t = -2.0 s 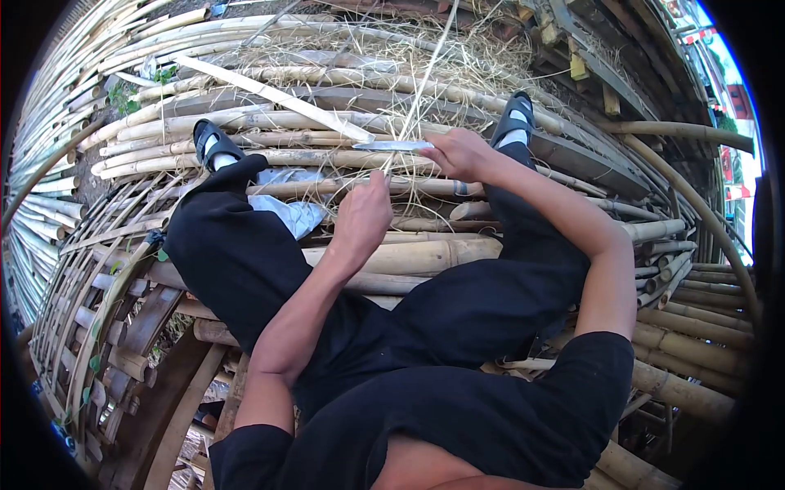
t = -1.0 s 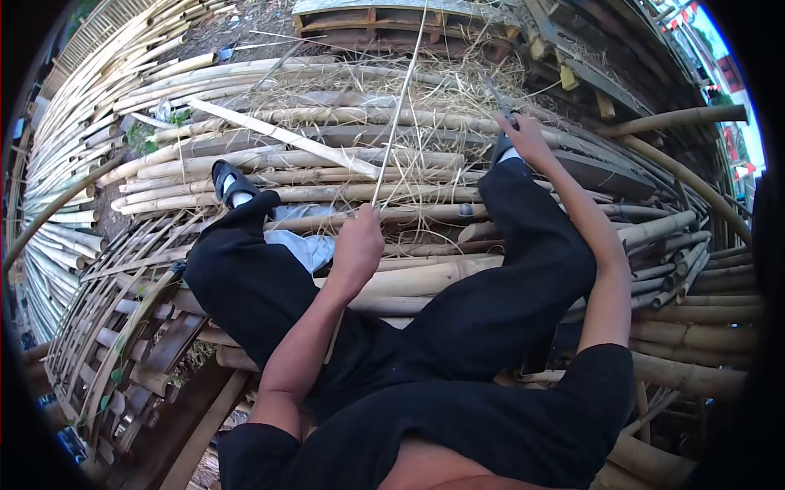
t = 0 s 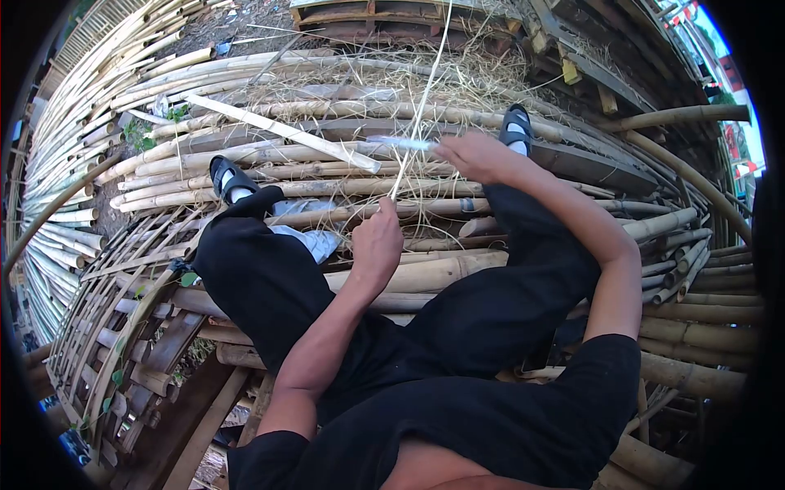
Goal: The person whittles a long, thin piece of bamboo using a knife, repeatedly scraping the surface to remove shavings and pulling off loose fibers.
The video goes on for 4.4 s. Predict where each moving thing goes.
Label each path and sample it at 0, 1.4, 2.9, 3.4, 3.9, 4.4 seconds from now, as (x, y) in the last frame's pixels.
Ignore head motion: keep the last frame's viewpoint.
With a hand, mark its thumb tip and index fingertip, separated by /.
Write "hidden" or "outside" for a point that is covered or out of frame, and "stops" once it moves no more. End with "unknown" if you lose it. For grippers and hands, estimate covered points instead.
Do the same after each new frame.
long thin bamboo strip: (400, 175) (401, 181) (403, 180) (397, 168) (421, 145) (412, 133)
knife with black handle: (421, 145) (406, 173) (485, 106) (435, 141) (433, 93) (406, 147)
left hand: (392, 210)/(386, 213) (391, 215)/(386, 217) (396, 213)/(387, 220) (393, 198)/(396, 219) (412, 181)/(417, 194) (406, 147)/(416, 167)
right hand: (438, 149)/(449, 151) (432, 156)/(438, 160) (493, 109)/(503, 122) (451, 158)/(467, 158) (426, 125)/(441, 141) (443, 155)/(450, 148)

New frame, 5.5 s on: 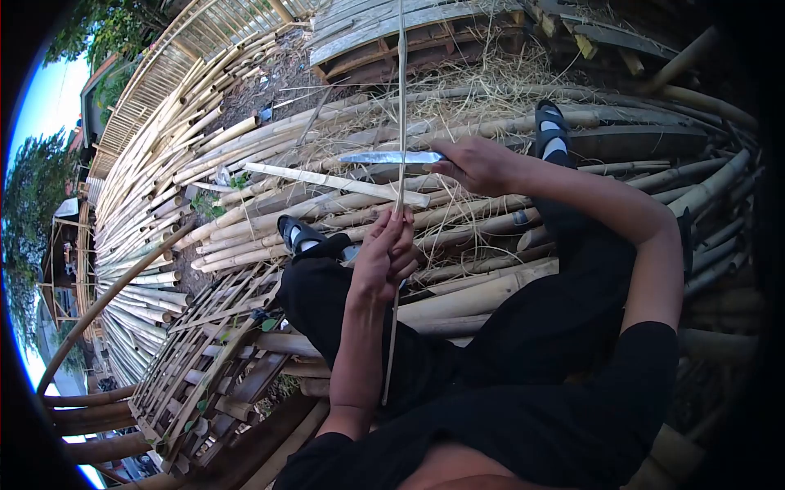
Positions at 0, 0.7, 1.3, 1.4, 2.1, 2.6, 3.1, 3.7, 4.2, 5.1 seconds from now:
long thin bamboo strip: (401, 190) (413, 200) (407, 206) (403, 208) (400, 210) (416, 214) (410, 209) (422, 219) (422, 213) (407, 204)
knife with black handle: (405, 157) (445, 120) (404, 192) (423, 122) (411, 190) (444, 114) (427, 156) (461, 121) (459, 108) (520, 151)
left hand: (395, 208)/(408, 215) (406, 222)/(416, 230) (403, 226)/(417, 210) (401, 227)/(415, 213) (398, 224)/(411, 211) (412, 230)/(425, 217) (410, 221)/(420, 210) (419, 238)/(431, 226) (412, 247)/(424, 237) (402, 247)/(412, 233)
right hand: (432, 163)/(444, 153) (459, 128)/(468, 126) (432, 175)/(442, 169) (436, 145)/(446, 145) (433, 187)/(445, 178) (456, 123)/(468, 129) (444, 149)/(461, 144) (474, 123)/(487, 135) (468, 119)/(482, 120) (520, 154)/(535, 151)

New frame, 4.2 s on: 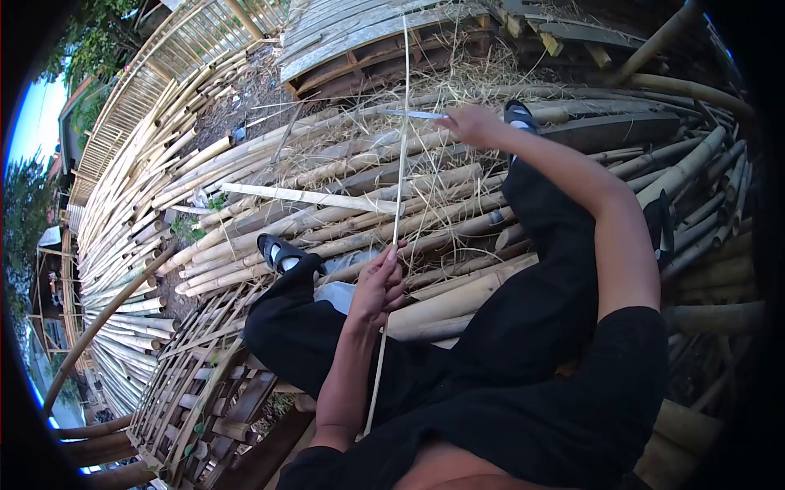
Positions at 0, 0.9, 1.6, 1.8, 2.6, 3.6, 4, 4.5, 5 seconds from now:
long thin bamboo strip: (397, 220) (381, 213) (382, 221) (382, 223) (374, 222) (409, 223) (314, 163) (448, 19) (447, 4)
knife with black handle: (427, 115) (491, 152) (460, 135) (440, 133) (382, 213) (402, 181) (383, 107) (478, 4) outside
left hand: (390, 254)/(401, 243) (380, 255)/(389, 241) (383, 251)/(387, 237) (384, 241)/(387, 227) (374, 223)/(388, 221) (407, 229)/(419, 216) (347, 221)/(392, 208) (406, 223)/(403, 207) (435, 243)/(375, 192)
right hand: (436, 125)/(450, 125) (491, 155)/(505, 150) (473, 144)/(486, 143) (454, 140)/(465, 138) (398, 207)/(409, 195) (427, 162)/(415, 156) (404, 116)/(417, 108) (437, 2)/(446, 4) outside

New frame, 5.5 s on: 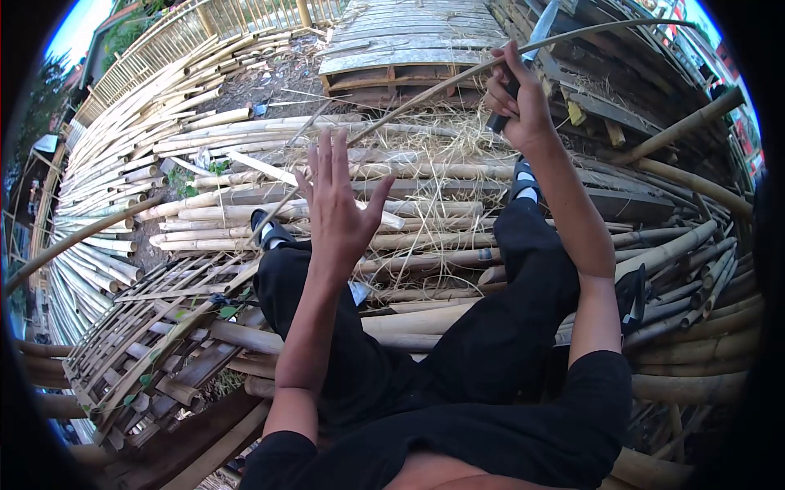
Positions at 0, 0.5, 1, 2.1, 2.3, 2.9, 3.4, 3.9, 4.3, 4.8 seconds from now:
long thin bamboo strip: (439, 87) (420, 131) (395, 199) (381, 216) (382, 215) (397, 216) (418, 225) (424, 234) (427, 230) (405, 232)
knife with black handle: (527, 58) (498, 80) (471, 121) (393, 204) (397, 200) (492, 117) (467, 124) (460, 144) (451, 156) (404, 215)
left hand: (386, 176)/(341, 128) (424, 156)/(399, 138) (395, 212)/(397, 227) (379, 227)/(380, 232) (379, 228)/(380, 231) (391, 238)/(394, 243) (405, 241)/(398, 213) (403, 226)/(402, 189) (428, 230)/(439, 246) (420, 230)/(414, 248)
right hand: (517, 42)/(491, 50) (490, 65)/(468, 82) (468, 105)/(459, 128) (409, 203)/(423, 194) (412, 197)/(423, 189) (483, 120)/(490, 141) (452, 131)/(455, 149) (447, 157)/(450, 176) (441, 166)/(443, 183) (423, 217)/(433, 215)

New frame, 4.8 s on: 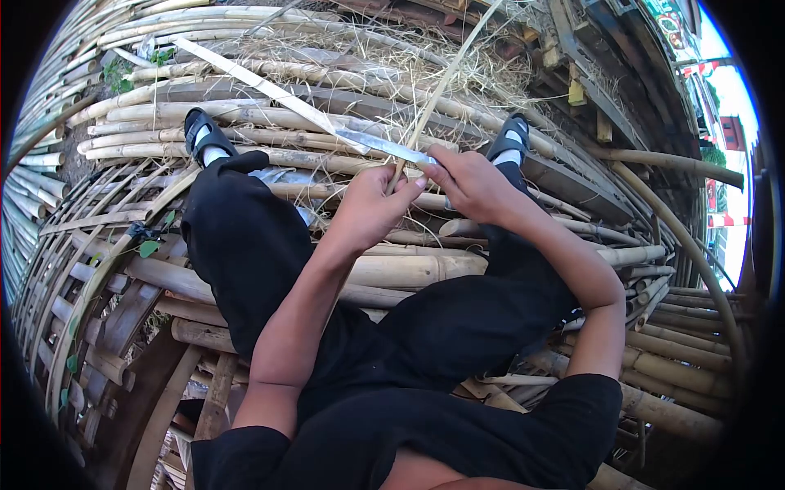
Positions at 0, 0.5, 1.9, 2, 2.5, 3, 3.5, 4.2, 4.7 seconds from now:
long thin bamboo strip: (397, 175) (401, 176) (412, 188) (415, 185) (408, 182) (412, 189) (423, 208) (396, 210) (385, 175)
knife with black handle: (400, 152) (405, 155) (503, 85) (506, 83) (485, 102) (472, 100) (487, 120) (582, 160) (496, 98)
left hand: (419, 179)/(404, 197) (418, 192)/(407, 199) (428, 204)/(413, 201) (430, 208)/(412, 203) (416, 181)/(403, 191) (419, 193)/(404, 198) (426, 214)/(412, 220) (385, 233)/(374, 242) (381, 195)/(379, 214)
right hand: (428, 163)/(436, 161) (428, 168)/(436, 163) (503, 102)/(512, 105) (514, 93)/(522, 99) (480, 110)/(497, 127) (481, 115)/(491, 120) (512, 129)/(517, 123) (583, 171)/(586, 171) (497, 110)/(505, 127)

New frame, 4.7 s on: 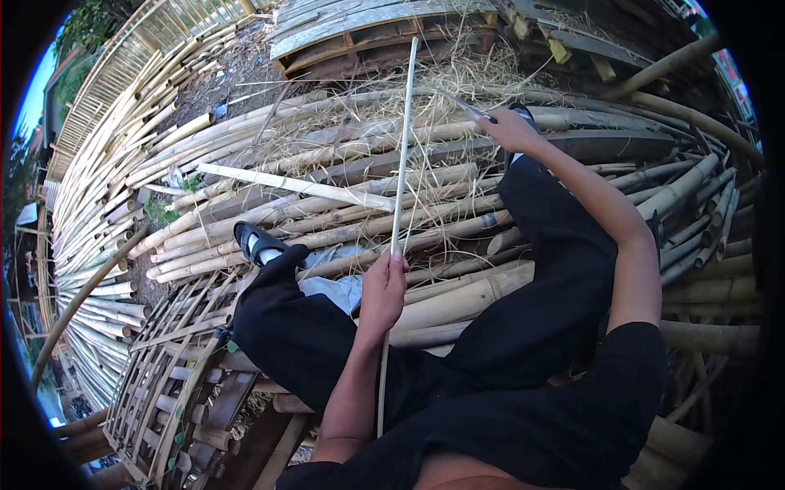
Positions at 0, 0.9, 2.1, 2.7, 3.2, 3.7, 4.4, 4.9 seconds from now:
long thin bamboo strip: (396, 233) (415, 248) (407, 244) (416, 238) (419, 236) (424, 242) (428, 253) (428, 245)
knife with black handle: (471, 109) (458, 115) (547, 72) (445, 144) (464, 121) (476, 103) (486, 99) (475, 112)
left hand: (398, 251)/(404, 267) (415, 265)/(412, 274) (397, 283)/(397, 294) (414, 266)/(413, 279) (417, 264)/(417, 282) (421, 271)/(419, 285) (422, 277)/(420, 287) (426, 275)/(421, 288)
right hand: (476, 120)/(495, 130) (467, 121)/(474, 128) (555, 79)/(562, 90) (463, 143)/(470, 146) (487, 121)/(493, 131) (486, 113)/(496, 123) (492, 106)/(500, 116) (490, 112)/(490, 117)

